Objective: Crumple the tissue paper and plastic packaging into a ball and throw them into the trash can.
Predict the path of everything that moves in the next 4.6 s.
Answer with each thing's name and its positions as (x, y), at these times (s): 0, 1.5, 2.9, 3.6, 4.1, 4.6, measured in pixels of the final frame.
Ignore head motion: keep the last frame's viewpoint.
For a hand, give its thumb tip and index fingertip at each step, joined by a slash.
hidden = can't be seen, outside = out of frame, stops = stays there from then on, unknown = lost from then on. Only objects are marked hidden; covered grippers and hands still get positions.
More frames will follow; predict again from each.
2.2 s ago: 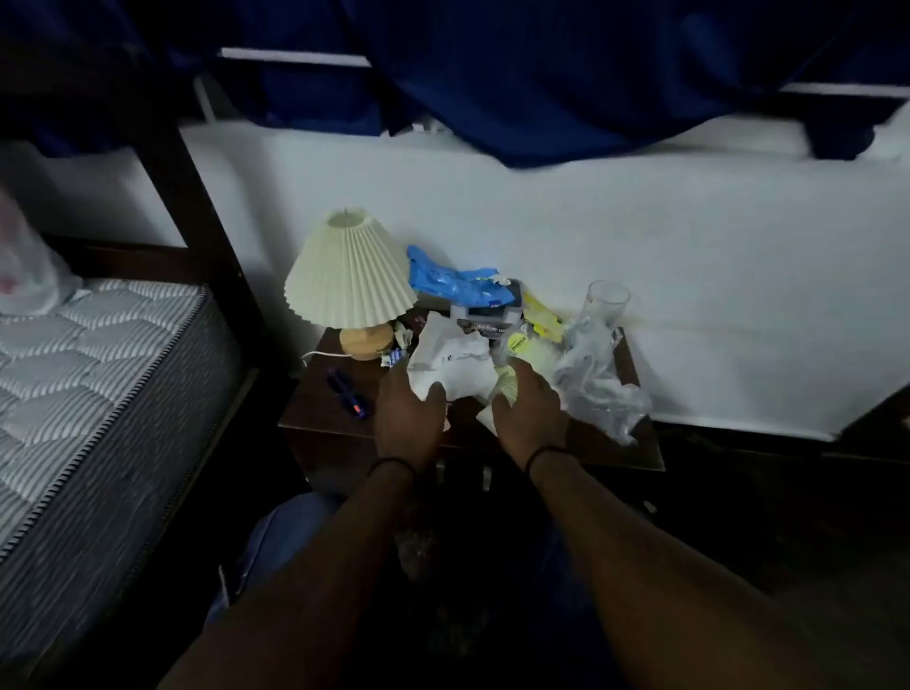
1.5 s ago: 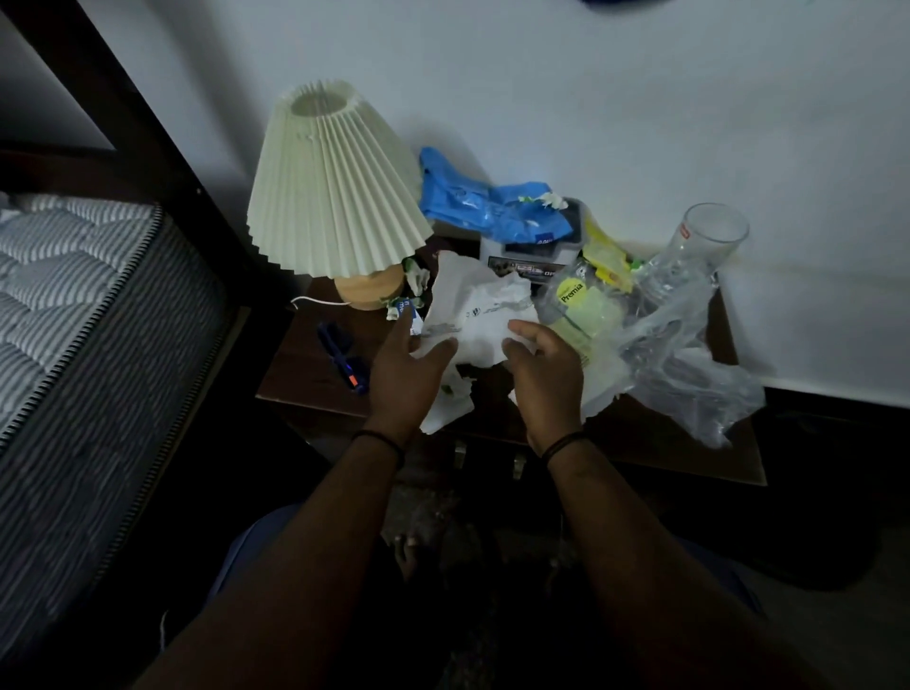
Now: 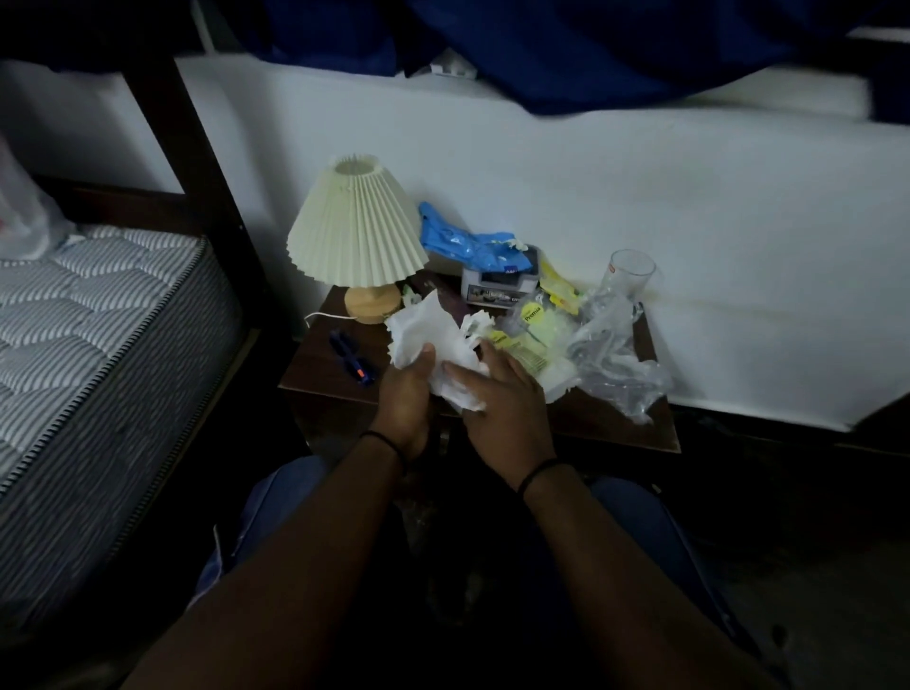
white tissue paper: (434, 346) (474, 373) (486, 370) (482, 363) (476, 350) (481, 356)
clear plastic bag: (616, 357) (616, 357) (618, 344) (608, 315) (556, 329) (517, 353)
left hand: (433, 348)/(444, 347) (428, 333)/(408, 359) (474, 362)/(484, 354) (470, 355)/(481, 347) (462, 344)/(464, 343) (468, 345)/(479, 324)
right hand: (464, 403)/(446, 359) (523, 344)/(522, 353) (574, 364)/(569, 345) (564, 333)/(595, 311) (588, 328)/(589, 308) (548, 350)/(529, 340)

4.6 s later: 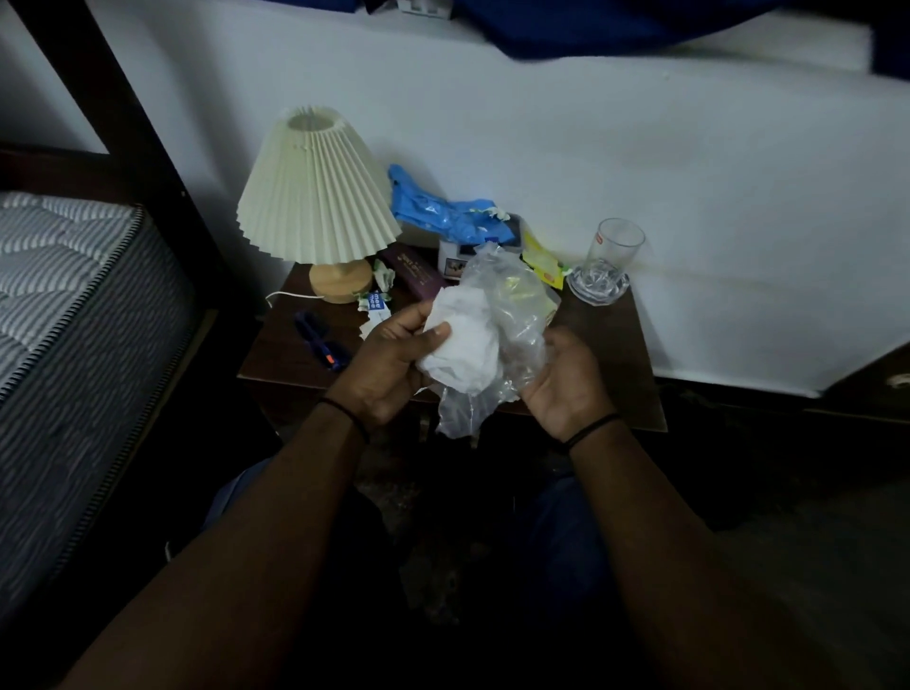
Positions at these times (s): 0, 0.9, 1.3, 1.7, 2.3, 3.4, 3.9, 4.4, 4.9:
white tissue paper: (462, 341) (469, 359) (475, 352) hidden hidden hidden hidden hidden hidden
clear plastic bag: (500, 334) (476, 386) (475, 372) (463, 388) (499, 355) (467, 339) (628, 300) (745, 369) (675, 442)
left hand: (448, 330)/(460, 305) (454, 349)/(439, 339) (450, 322)/(456, 326) (457, 356)/(456, 331) (472, 367)/(480, 322) (457, 322)/(461, 309) (620, 290)/(647, 292) (738, 390)/(748, 386) (684, 367)/(694, 367)
right hand: (535, 332)/(514, 321) (500, 328)/(484, 323) (503, 360)/(500, 314) (497, 378)/(466, 338) (518, 322)/(488, 326) (456, 370)/(506, 285) (637, 314)/(639, 265) (741, 383)/(762, 345) (678, 451)/(705, 410)

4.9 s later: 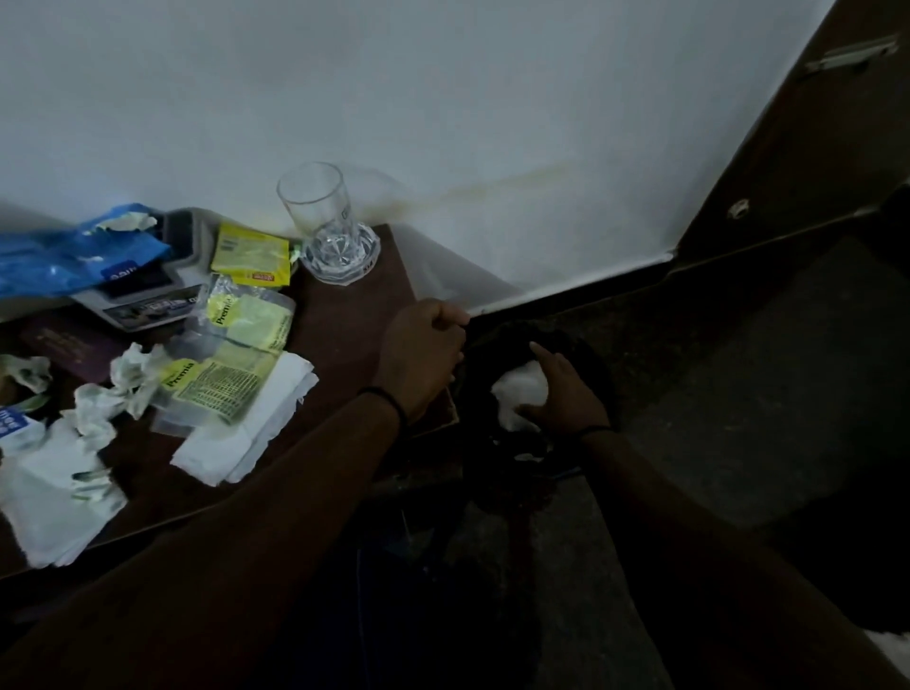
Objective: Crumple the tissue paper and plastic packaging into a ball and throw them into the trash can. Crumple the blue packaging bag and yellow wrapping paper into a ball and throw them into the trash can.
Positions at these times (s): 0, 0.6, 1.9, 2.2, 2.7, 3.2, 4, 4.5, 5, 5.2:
clear plastic bag: (520, 394) (511, 427) stops
clear wrapper with yellow labels: (227, 359) (227, 359) (200, 344) outside (54, 455) (108, 451) (99, 464) (90, 497) hidden hidden
blue packaging bag: (74, 259) (74, 259) (74, 259) (74, 259) (74, 259) (22, 256) (132, 292) (69, 392) (86, 444) (101, 419)
left hand: (452, 331)/(465, 324) (266, 359)/(278, 361) (37, 462)/(45, 467) outside/(85, 444) (45, 485)/(69, 460) (61, 481)/(56, 475) (37, 494)/(57, 473) outside/(35, 428) outside/(41, 419) (7, 465)/(29, 424)
right hand: (517, 410)/(532, 347) (451, 332)/(445, 310) (126, 435)/(141, 387) outside outside (36, 318)/(12, 304) (113, 387)/(66, 390) (110, 415)/(39, 407) (120, 441)/(67, 465) (55, 393)/(74, 351)

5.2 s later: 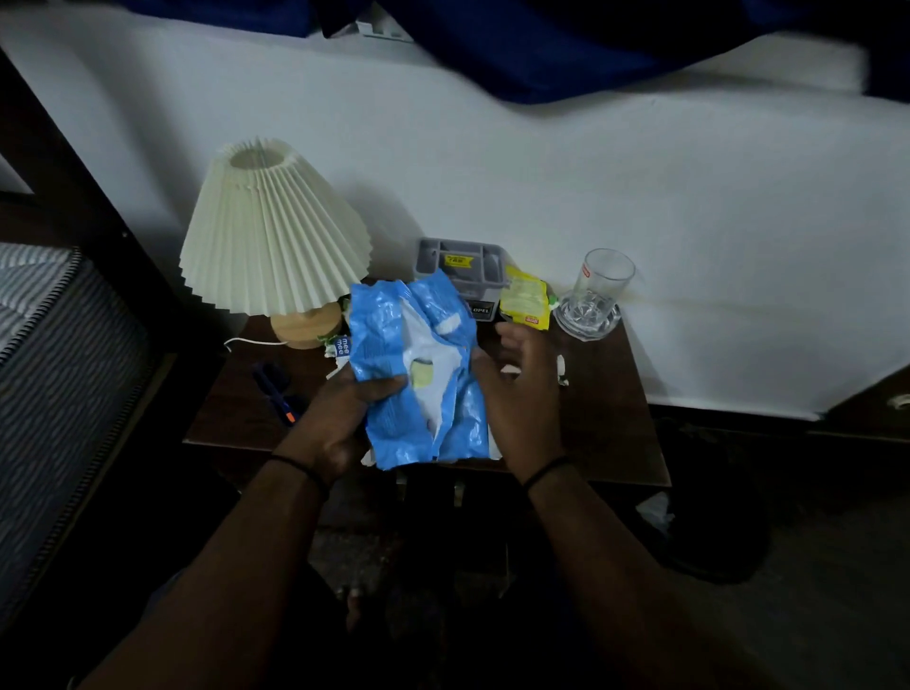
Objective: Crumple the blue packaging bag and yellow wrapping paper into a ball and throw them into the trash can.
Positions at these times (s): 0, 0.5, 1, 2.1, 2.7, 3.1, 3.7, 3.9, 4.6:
clear wrapper with yellow labels: hidden hidden (405, 456) (439, 376) hidden hidden (446, 388) (446, 390) (438, 412)
blue packaging bag: (418, 373) (432, 384) (428, 407) (422, 415) (444, 377) (424, 397) (421, 406) (422, 407) (412, 405)
small white-green paper scrap: (560, 368) (560, 368) (560, 368) (560, 368) (560, 368) (560, 368) (539, 367) (542, 364) (429, 377)
left hand: (405, 384)/(406, 360) (416, 386)/(418, 364) (394, 389)/(410, 376) (412, 388)/(398, 361) (429, 355)/(438, 367) (424, 345)/(423, 355) (417, 370)/(422, 359) (418, 373)/(423, 362) (409, 374)/(418, 361)
right hand: (475, 353)/(490, 331) (455, 393)/(458, 359) (470, 397)/(461, 356) (436, 398)/(448, 375) (435, 386)/(453, 368) (463, 387)/(453, 361) (547, 378)/(537, 356) (546, 377)/(542, 362) (444, 373)/(447, 360)

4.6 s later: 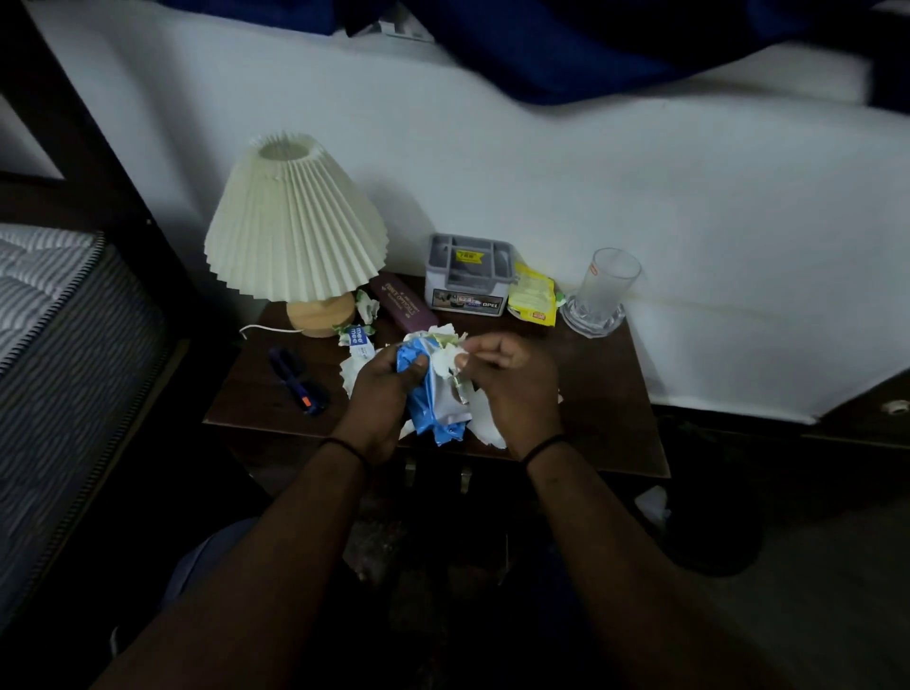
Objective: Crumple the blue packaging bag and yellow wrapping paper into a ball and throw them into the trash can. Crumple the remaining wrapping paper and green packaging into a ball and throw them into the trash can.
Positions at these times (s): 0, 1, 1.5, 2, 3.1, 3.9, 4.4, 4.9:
clear wrapper with yellow labels: (449, 400) (625, 395) (759, 447) (671, 472) hidden hidden hidden hidden
blue packaging bag: (425, 391) (608, 427) (743, 460) (655, 486) (681, 486) stops
small white-green paper scrap: (448, 361) (633, 409) hidden hidden hidden hidden hidden hidden
crumpled white wrapping paper: (443, 340) (443, 340) (443, 340) (443, 340) (443, 340) (428, 339) (432, 361) (436, 358)
left hand: (423, 362)/(431, 350) (607, 391)/(598, 385) (677, 401)/(684, 410) (677, 390)/(681, 397) (368, 389)/(375, 398) (367, 356)/(374, 360) (370, 357)/(378, 363) (414, 341)/(416, 331)
right hand: (457, 361)/(462, 349) (621, 403)/(618, 387) (762, 448)/(769, 452) (682, 489)/(707, 477) (480, 405)/(470, 412) (410, 367)/(412, 329) (441, 357)/(435, 356) (434, 349)/(432, 345)

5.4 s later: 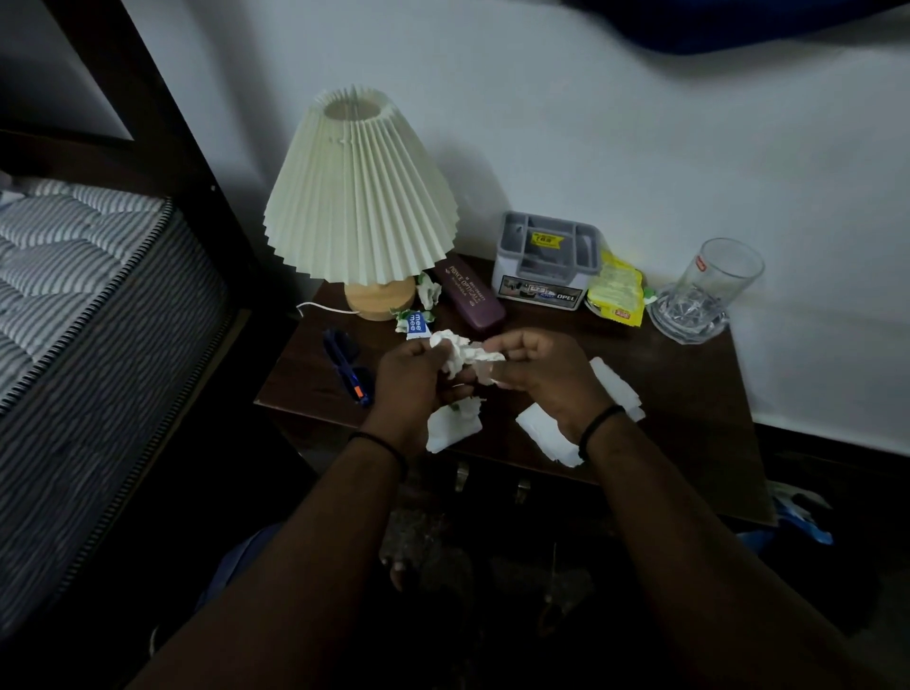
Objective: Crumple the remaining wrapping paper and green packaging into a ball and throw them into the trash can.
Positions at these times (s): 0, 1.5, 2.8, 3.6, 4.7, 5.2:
crumpled white wrapping paper: (462, 354) (410, 348) (425, 342) (568, 363) (764, 556) (764, 556)
small green and white wrapper: (466, 407) (466, 407) (472, 367) hidden hidden hidden
left hand: (448, 344)/(457, 352) (410, 349)/(417, 343) (417, 345)/(424, 341) (520, 313)/(632, 370) outside/(894, 460) (770, 382)/(766, 403)
right hand: (488, 370)/(487, 349) (491, 347)/(466, 335) (474, 366)/(466, 361) (612, 400)/(584, 385) (852, 536)/(846, 513) (891, 455)/(869, 456)

